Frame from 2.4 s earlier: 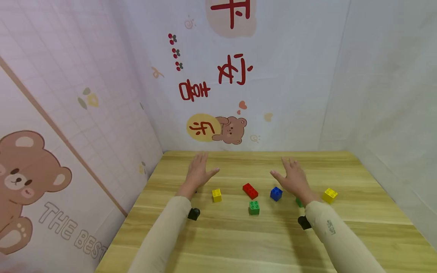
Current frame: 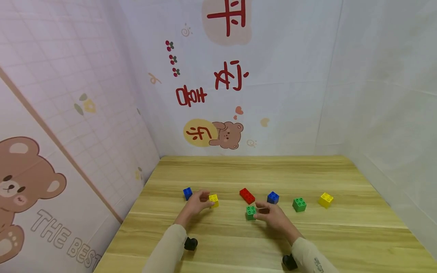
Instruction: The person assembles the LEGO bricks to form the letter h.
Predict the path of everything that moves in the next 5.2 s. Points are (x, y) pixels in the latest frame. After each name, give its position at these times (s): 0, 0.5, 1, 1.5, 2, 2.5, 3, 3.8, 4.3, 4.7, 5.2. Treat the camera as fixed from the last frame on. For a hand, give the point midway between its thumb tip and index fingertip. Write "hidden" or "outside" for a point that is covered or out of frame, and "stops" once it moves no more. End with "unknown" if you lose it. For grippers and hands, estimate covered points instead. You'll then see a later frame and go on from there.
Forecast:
yellow square LEGO brick: (214, 200) (214, 200) (214, 200) (215, 198) (222, 195) (228, 196) (234, 200) stops
green square LEGO brick: (251, 212) (249, 212) (242, 210) (238, 210) (238, 209) (236, 208) (237, 210) stops
left hand: (211, 199) (212, 202) (212, 202) (214, 198) (221, 195) (227, 196) (234, 200) stops
right hand: (255, 211) (251, 213) (244, 211) (240, 211) stops

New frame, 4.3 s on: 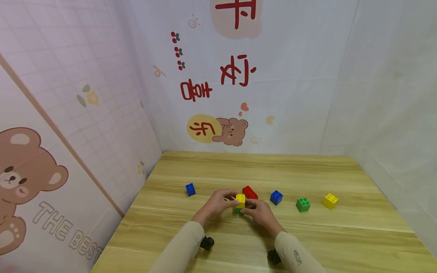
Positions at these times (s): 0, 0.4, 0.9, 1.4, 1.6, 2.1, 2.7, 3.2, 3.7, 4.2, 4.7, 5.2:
yellow square LEGO brick: (240, 200) (240, 200) (241, 201) (240, 200) (239, 200) (231, 195) (227, 194) stops
green square LEGO brick: (240, 211) (239, 211) (239, 210) (239, 211) (238, 209) (230, 205) (227, 203) stops
left hand: (241, 201) (240, 201) (240, 200) (239, 200) (238, 199) (230, 194) (225, 188) (228, 182) (237, 176) (252, 173) (264, 179) (270, 187)
right hand: (241, 208) (241, 208) (241, 208) (241, 208) (241, 207) (242, 208) (245, 207) (249, 205) (258, 196) (274, 186) (292, 184) (310, 191)

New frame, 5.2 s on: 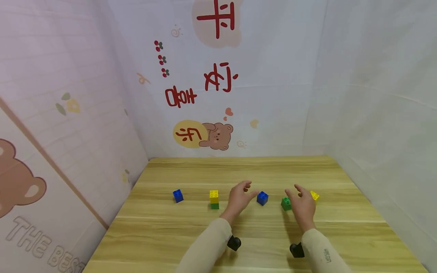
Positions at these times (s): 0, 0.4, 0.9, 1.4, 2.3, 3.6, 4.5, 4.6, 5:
blue square LEGO brick: (262, 198) (262, 198) (263, 196) (262, 196) (265, 199) (265, 205) (266, 208) stops
green square LEGO brick: (286, 203) (286, 203) (288, 202) (289, 201) (287, 201) (271, 194) (266, 198) stops
left hand: (256, 188) (260, 194) (262, 196) (264, 197) (266, 202) (266, 207) stops
right hand: (293, 189) (297, 196) (294, 202) (292, 204) (291, 204) (274, 194) (269, 197) stops

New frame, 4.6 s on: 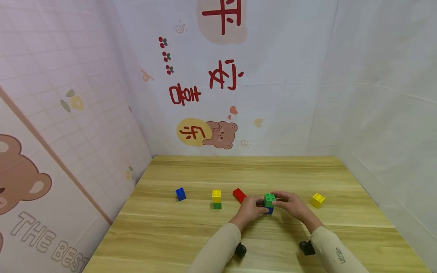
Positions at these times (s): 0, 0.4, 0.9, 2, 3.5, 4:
left hand: (269, 209) (270, 209) (269, 209) (266, 204) (219, 173) (214, 176)
right hand: (272, 199) (272, 200) (272, 200) (272, 200) (269, 182) (257, 175)

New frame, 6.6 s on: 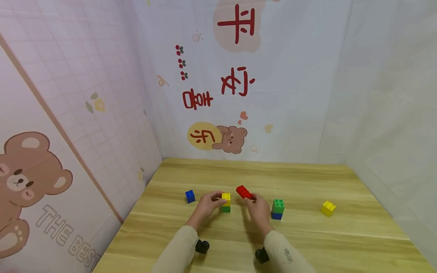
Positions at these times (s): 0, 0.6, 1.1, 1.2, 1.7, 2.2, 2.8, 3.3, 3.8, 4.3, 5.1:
yellow square LEGO brick: (226, 199) (233, 200) (250, 202) (252, 203) (260, 203) (265, 204) (266, 207) stops
green square LEGO brick: (226, 209) (233, 210) (249, 213) (252, 214) (259, 213) (264, 215) stops
long red LEGO brick: (244, 193) (259, 179) (275, 180) (276, 181) (276, 185) (276, 190) (273, 196) stops
left hand: (226, 199) (232, 200) (250, 203) (253, 203) (261, 204) (266, 205) (267, 204) stops
right hand: (248, 199) (264, 184) (281, 184) (282, 185) (283, 188) (282, 192) (280, 197) (278, 199) stops

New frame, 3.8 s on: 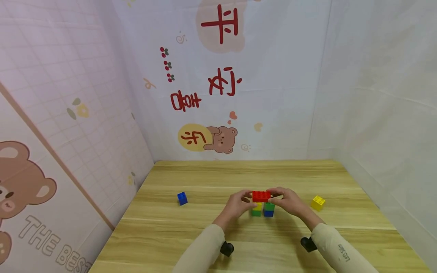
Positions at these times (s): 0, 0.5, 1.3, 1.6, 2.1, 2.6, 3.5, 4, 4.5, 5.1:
yellow square LEGO brick: (257, 206) (258, 207) (258, 207) (258, 207) (258, 207) (258, 207) (255, 207) (242, 206) (234, 206) (234, 206)
green square LEGO brick: (256, 213) (256, 213) (256, 213) (256, 213) (256, 213) (256, 213) (255, 213) (241, 212) (233, 212) (234, 211)
blue square LEGO brick: (268, 213) (268, 213) (268, 213) (269, 214) (268, 215) (269, 215) (267, 215) (253, 213) (246, 212) (246, 212)
green square LEGO brick: (269, 206) (269, 206) (269, 206) (271, 205) (270, 206) (269, 209) (268, 207) (254, 205) (247, 204) (246, 204)
long red LEGO brick: (262, 196) (262, 198) (262, 198) (261, 198) (261, 199) (262, 198) (260, 199) (245, 197) (238, 196) (238, 196)
left hand: (256, 199) (257, 199) (258, 200) (258, 201) (258, 201) (258, 201) (256, 201) (241, 200) (234, 199) (233, 199)
right hand: (268, 198) (268, 199) (268, 200) (269, 201) (270, 202) (267, 200) (268, 203) (254, 201) (246, 200) (249, 201)

